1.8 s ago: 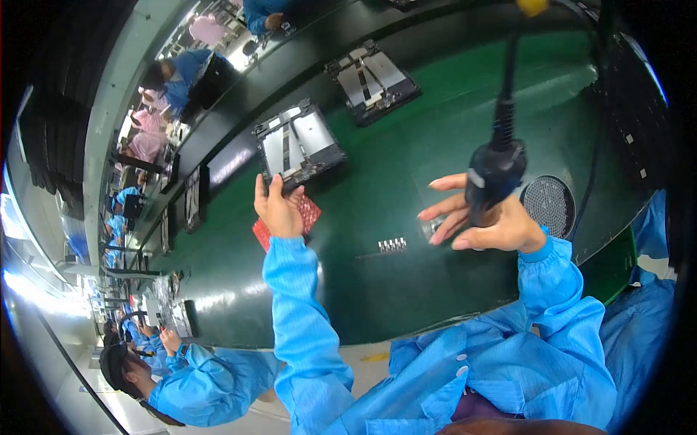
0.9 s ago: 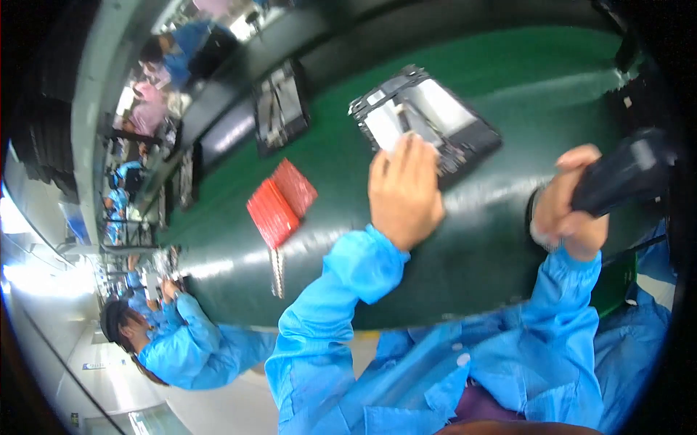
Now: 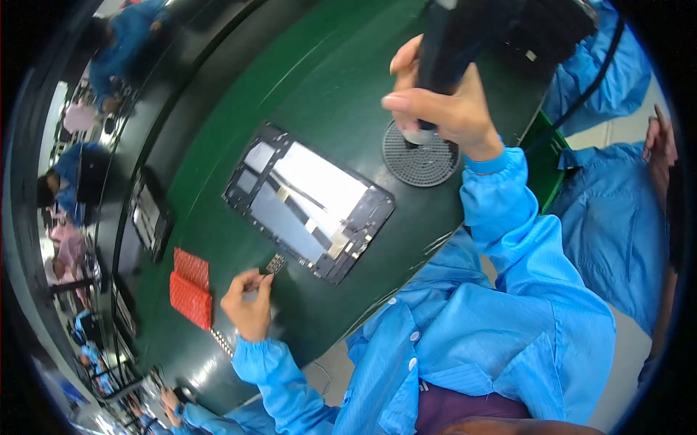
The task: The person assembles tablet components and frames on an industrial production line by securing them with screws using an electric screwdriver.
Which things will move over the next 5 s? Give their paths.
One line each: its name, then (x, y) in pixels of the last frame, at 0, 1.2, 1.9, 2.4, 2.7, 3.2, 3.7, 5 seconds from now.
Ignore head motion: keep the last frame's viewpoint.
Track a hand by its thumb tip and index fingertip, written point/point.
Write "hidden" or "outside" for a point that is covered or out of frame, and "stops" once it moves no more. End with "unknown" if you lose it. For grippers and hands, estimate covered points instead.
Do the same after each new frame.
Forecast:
black electric screwdriver: (452, 49) (414, 51) (377, 55) (209, 147) (206, 161) (213, 157) (213, 154) (205, 179)
left hand: (269, 277)/(261, 275) (300, 215)/(296, 212) (270, 235)/(269, 229) (274, 214)/(275, 212) (273, 215)/(276, 214) (273, 215)/(276, 213) (275, 214)/(279, 214) (268, 214)/(267, 210)
right hand: (390, 104)/(387, 66) (369, 106)/(376, 70) (314, 120)/(301, 61) (208, 221)/(185, 184) (209, 233)/(188, 199) (207, 220)/(185, 186) (205, 220)/(183, 185) (214, 247)/(204, 215)

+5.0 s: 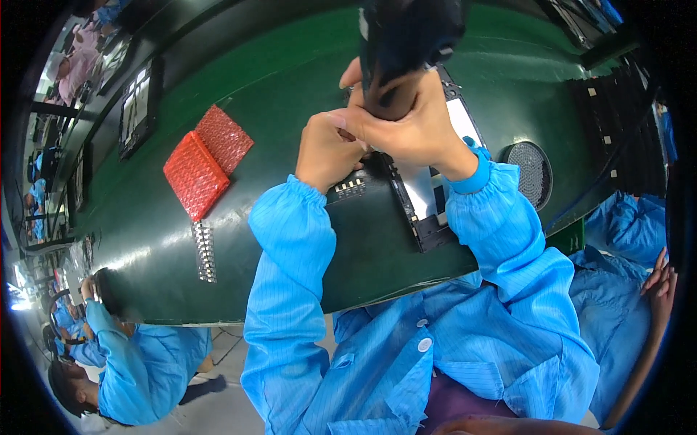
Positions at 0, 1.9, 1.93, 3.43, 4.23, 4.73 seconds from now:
black electric screwdriver: (401, 52) (489, 74) (489, 74) (392, 41) (386, 39) (549, 102)
black tablet frame with silver panel: (425, 174) (425, 174) (425, 174) (425, 174) (421, 161) (336, 28)
left hand: (369, 135)/(368, 130) (365, 192)/(346, 151) (364, 192)/(346, 151) (403, 195)/(391, 164) (436, 240)/(438, 222) (338, 80)/(335, 58)
right hand: (337, 127)/(348, 85) (359, 143)/(367, 55) (358, 144)/(366, 55) (334, 82)/(341, 41) (331, 97)/(342, 67) (481, 133)/(494, 59)

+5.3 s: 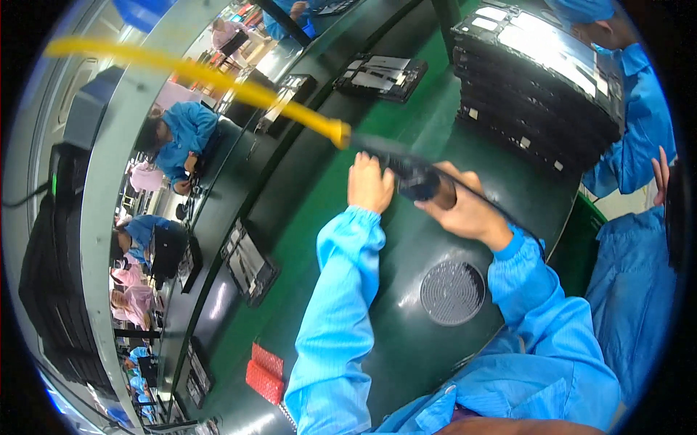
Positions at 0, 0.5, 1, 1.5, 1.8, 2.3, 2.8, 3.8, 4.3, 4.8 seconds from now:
black electric screwdriver: (419, 182) (425, 214) (455, 160) (456, 235) (454, 237) (427, 222) (423, 217) (328, 308) (289, 304) (288, 303)
black tablet frame with silver panel: (379, 76) (377, 81) (352, 281) (382, 319) stops
left hand: (392, 168)/(374, 157) (396, 110)/(388, 89) (367, 334)/(359, 303) (341, 369)/(331, 363) (339, 373)/(332, 373) (342, 372)/(336, 376) (381, 369)/(376, 368) (339, 323)/(340, 321) stops
right hand: (422, 202)/(423, 169) (434, 218)/(426, 181) (431, 191)/(427, 158) (418, 258)/(411, 211) (409, 276)/(408, 237) (391, 271)/(399, 242) (389, 266)/(396, 242) (309, 336)/(297, 316) (288, 341)/(280, 321) (288, 342)/(284, 319)

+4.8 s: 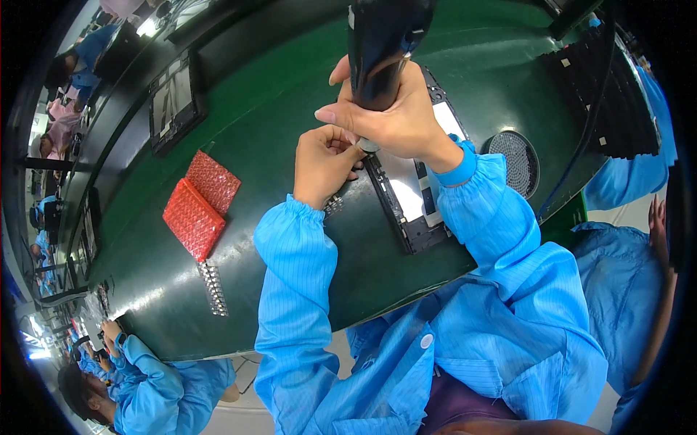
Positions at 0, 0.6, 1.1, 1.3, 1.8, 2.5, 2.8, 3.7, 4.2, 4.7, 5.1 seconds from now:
black electric screwdriver: (381, 52) (504, 56) (564, 97) (569, 105) (566, 114) (557, 107) (571, 116) (386, 60) (393, 61) (462, 78) (461, 265)
black tablet frame with silver panel: (412, 174) (412, 174) (412, 174) (412, 174) (412, 174) (412, 174) (412, 174) (425, 182) (423, 183) (300, 61) (216, 63)
left hand: (361, 147)/(357, 146) (356, 147)/(325, 99) (422, 196)/(424, 171) (557, 348)/(562, 324) (583, 338)/(591, 315) (586, 331)/(589, 315) (596, 319)/(596, 306) (459, 257)/(457, 228) (456, 259)/(461, 237) (330, 111)/(329, 88) (567, 68)/(571, 42)
right hand: (324, 121)/(336, 82) (436, 97)/(456, 59) (517, 106)/(530, 90) (516, 113)/(530, 96) (527, 109)/(539, 92) (518, 112)/(531, 96) (529, 103)/(543, 88) (337, 121)/(344, 89) (336, 138)/(348, 105) (425, 150)/(426, 112) (473, 330)/(455, 287)

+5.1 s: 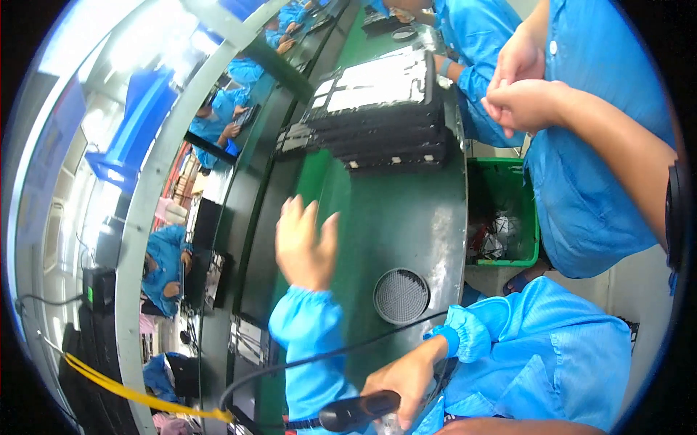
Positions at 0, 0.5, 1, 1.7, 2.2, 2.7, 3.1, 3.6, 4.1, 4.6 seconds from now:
black electric screwdriver: (359, 411) (412, 388) (380, 271) (344, 249) (343, 245) (339, 266) (330, 290) (366, 250) (364, 333) (446, 327)
black tablet frame with silver panel: (370, 85) (368, 90) (244, 270) (369, 355) (363, 347) (361, 348) (361, 348) (355, 341) (325, 361) (345, 96)
left hand: (333, 221)/(311, 206) (411, 114)/(389, 98) (258, 320)/(234, 293) (427, 382)/(401, 374) (419, 376)/(406, 367) (440, 385)/(434, 384) (371, 400)/(356, 398) (377, 370)/(341, 377) (307, 382)/(306, 382) (335, 104)/(342, 106)
right hand: (403, 424)/(375, 415) (467, 397)/(429, 398) (415, 333)/(365, 308) (340, 293)/(331, 272) (342, 288)/(336, 269) (343, 284)/(330, 259) (332, 322)/(319, 303) (361, 313)/(344, 289) (401, 367)/(378, 353) (473, 363)/(449, 349)

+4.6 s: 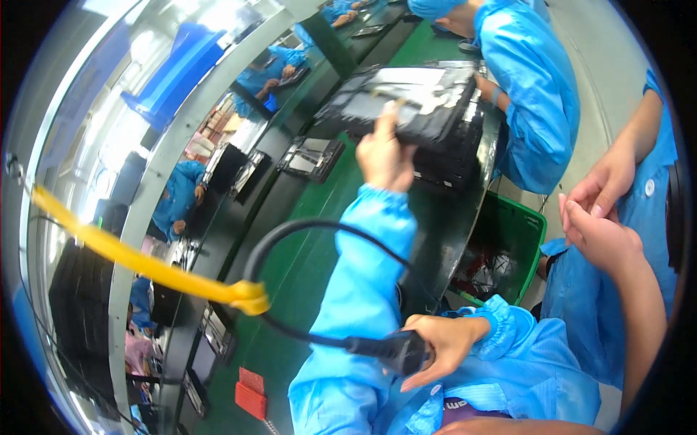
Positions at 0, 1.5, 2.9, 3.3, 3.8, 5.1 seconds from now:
black electric screwdriver: (401, 352) (369, 216) (277, 321) (269, 320) (263, 315) (264, 321)
black tablet frame with silver panel: (397, 100) (374, 107) hidden hidden hidden hidden
black tablet frame with silver panel: (311, 158) (290, 244) (317, 351) stops
left hand: (384, 107)/(391, 109) (296, 282)/(292, 259) (312, 372)/(307, 372) (306, 354)/(304, 350) (311, 340)/(312, 337) (308, 337)/(305, 334)
right hand: (408, 392)/(394, 371) (356, 263)/(350, 237) (283, 358)/(276, 337) (272, 355)/(266, 337) (262, 344)/(254, 324) (267, 350)/(261, 334)

